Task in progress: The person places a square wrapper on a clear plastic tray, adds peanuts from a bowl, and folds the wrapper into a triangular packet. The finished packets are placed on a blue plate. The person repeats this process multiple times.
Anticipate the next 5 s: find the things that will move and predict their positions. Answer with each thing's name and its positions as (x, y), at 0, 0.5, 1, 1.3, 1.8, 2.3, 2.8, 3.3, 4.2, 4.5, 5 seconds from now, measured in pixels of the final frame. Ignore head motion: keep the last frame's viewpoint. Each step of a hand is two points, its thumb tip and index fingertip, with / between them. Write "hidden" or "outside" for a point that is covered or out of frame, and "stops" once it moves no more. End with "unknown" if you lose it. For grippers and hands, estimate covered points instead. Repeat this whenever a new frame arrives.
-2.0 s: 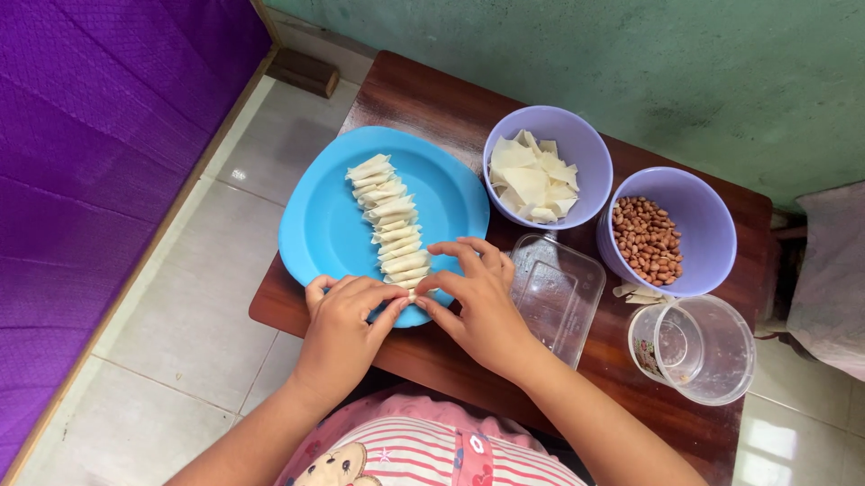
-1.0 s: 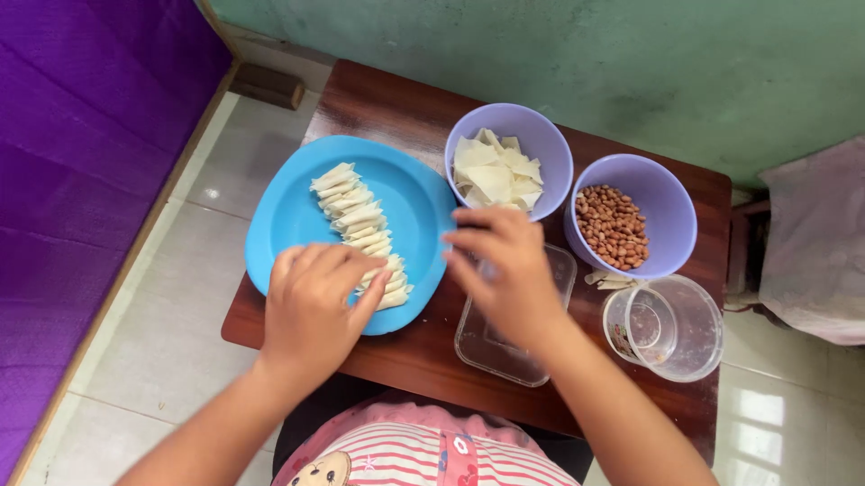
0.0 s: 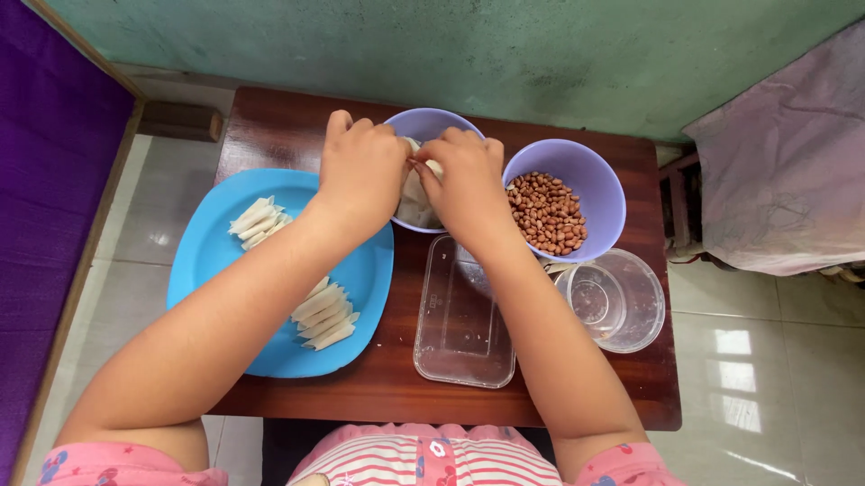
thin white pastry wrapper: (412, 150) (468, 301) (485, 331) (471, 335) (468, 333) (461, 328) (470, 322) stops
left hand: (400, 164)/(397, 163) (466, 305)/(477, 274) (476, 326)/(484, 326) (457, 328)/(459, 312) (452, 365)/(460, 316) (455, 362)/(457, 321) (478, 347)/(480, 317) (530, 251)/(522, 251) (550, 220)/(549, 214) (546, 218)/(544, 215) (539, 323)/(529, 318)
right hand: (418, 168)/(419, 167) (482, 284)/(478, 265) (502, 320)/(499, 305) (486, 321)/(482, 300) (483, 345)/(485, 329) (478, 342)/(472, 321) (498, 338)/(494, 317) (605, 261)/(597, 246) (569, 228)/(576, 229) (570, 233)/(578, 225) (583, 312)/(593, 319)

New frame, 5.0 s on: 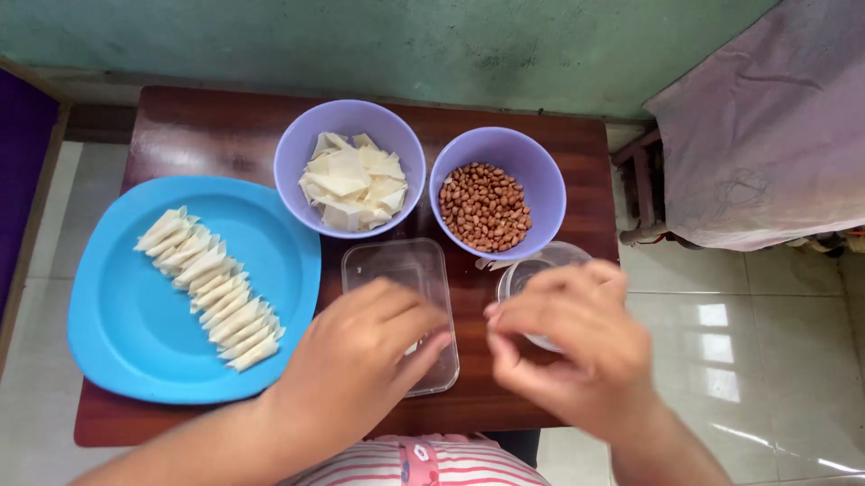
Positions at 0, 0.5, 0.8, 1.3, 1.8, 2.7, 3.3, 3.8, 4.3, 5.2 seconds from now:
thin white pastry wrapper: (411, 348) (411, 348) (401, 333) (401, 334) (401, 330) stops
left hand: (450, 337)/(442, 331) (388, 367)/(390, 344) (387, 354)/(393, 344) (392, 357)/(392, 344) (395, 360)/(392, 351) (391, 348)/(396, 345) (392, 350)/(399, 338) (394, 359)/(394, 362) (391, 350)/(391, 352) (393, 344)/(389, 341)
right hand: (494, 323)/(498, 333) (418, 356)/(411, 348) (406, 353)/(403, 348) (402, 357)/(404, 354) (401, 356)/(403, 351) (402, 362)/(402, 354) (401, 365)/(404, 354) (409, 350)/(401, 352) (406, 348)/(400, 347) (408, 347)/(404, 345)

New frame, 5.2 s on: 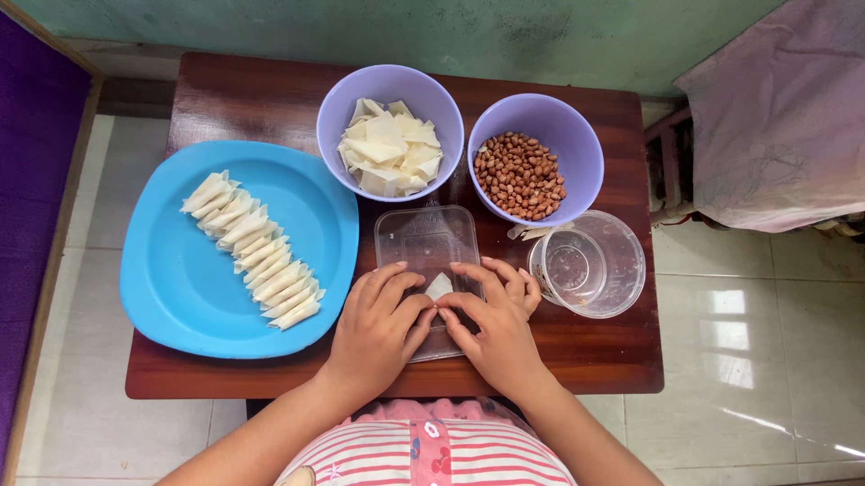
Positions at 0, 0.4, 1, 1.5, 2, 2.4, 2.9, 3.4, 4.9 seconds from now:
right hand: (444, 310)/(440, 309) (444, 311)/(440, 310) (446, 311)/(442, 309) (443, 313)/(442, 312) (446, 310)/(450, 306) (446, 311)/(443, 309) (444, 312)/(445, 310) (445, 311)/(445, 300) (564, 282)/(557, 296)

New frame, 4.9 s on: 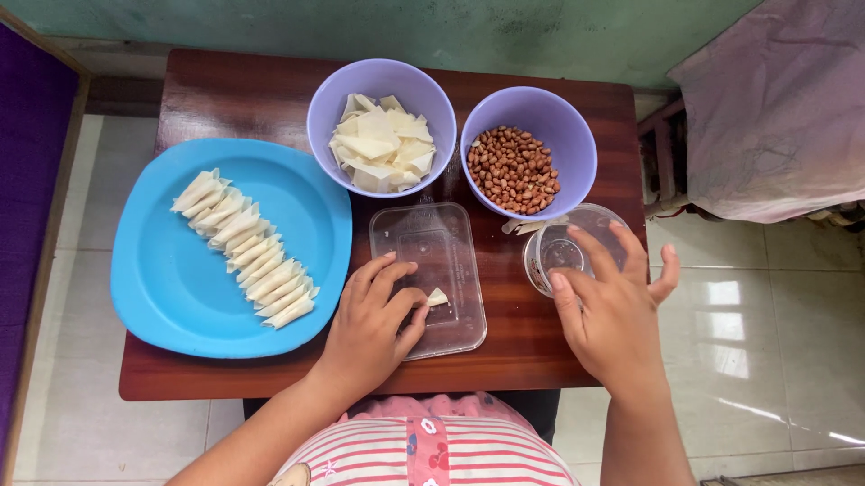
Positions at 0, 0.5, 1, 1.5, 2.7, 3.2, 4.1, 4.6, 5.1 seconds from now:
left hand: (422, 306)/(419, 304) (420, 304)/(419, 302) (422, 306)/(419, 303) (423, 306)/(419, 301) (427, 306)/(420, 301) (421, 304)/(416, 300) (424, 312)/(422, 307) (427, 318)/(426, 310) (431, 322)/(432, 318)
right hand: (558, 275)/(552, 289) (545, 286)/(554, 285) (470, 313)/(450, 296) (459, 307)/(441, 297) (436, 308)/(438, 300) (448, 303)/(449, 291) (435, 311)/(432, 299) (433, 315)/(435, 310) (435, 320)/(434, 316)

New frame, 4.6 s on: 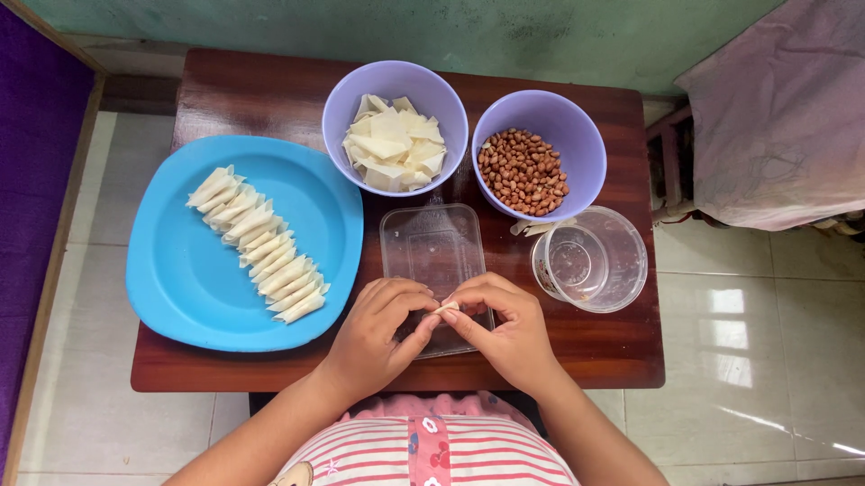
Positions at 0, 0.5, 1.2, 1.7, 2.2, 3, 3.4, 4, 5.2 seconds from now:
thin white pastry wrapper: (446, 308) (448, 311) (413, 343) (285, 303) (243, 247) (245, 244) (246, 240) hidden hidden
thin white pastry wrapper: hidden hidden hidden hidden hidden hidden hidden (387, 139) (449, 293)
left hand: (436, 316)/(436, 308) (440, 320)/(441, 316) (414, 354)/(415, 352) (286, 311)/(286, 302) (231, 255)/(239, 252) (235, 251)/(231, 249) (232, 249)/(221, 245) (357, 160)/(356, 146) (434, 288)/(448, 258)
right hand: (443, 313)/(445, 309) (444, 318)/(444, 314) (420, 349)/(416, 342) (305, 301)/(300, 297) (263, 242)/(257, 240) (261, 241)/(255, 234) (271, 241)/(258, 226) (413, 156)/(405, 142) (464, 293)/(461, 265)

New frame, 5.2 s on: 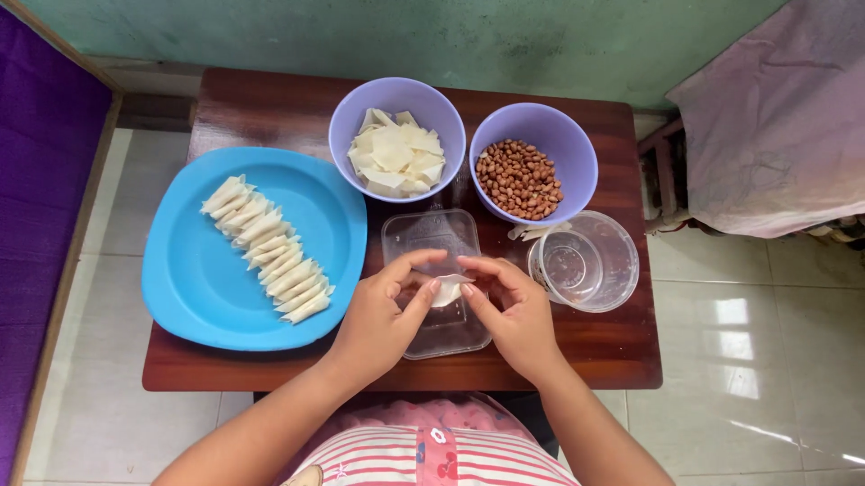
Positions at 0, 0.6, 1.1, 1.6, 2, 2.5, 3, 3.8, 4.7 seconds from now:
thin white pastry wrapper: (447, 289) (458, 290) (466, 299) (467, 310) (447, 305) (441, 298) (441, 292) (443, 301) (466, 293)
left hand: (433, 284)/(447, 255) (445, 285)/(455, 264) (455, 302)/(470, 278) (455, 329)/(448, 275) (423, 324)/(451, 272) (437, 305)/(437, 288) (438, 304)/(430, 299) (440, 308)/(432, 285) (473, 263)/(468, 253)
right hand: (462, 289)/(459, 262) (469, 309)/(465, 306) (484, 309)/(478, 305) (485, 309)/(480, 309) (462, 301)/(457, 299) (453, 307)/(446, 290) (447, 306)/(444, 284) (456, 308)/(437, 285) (545, 261)/(538, 240)

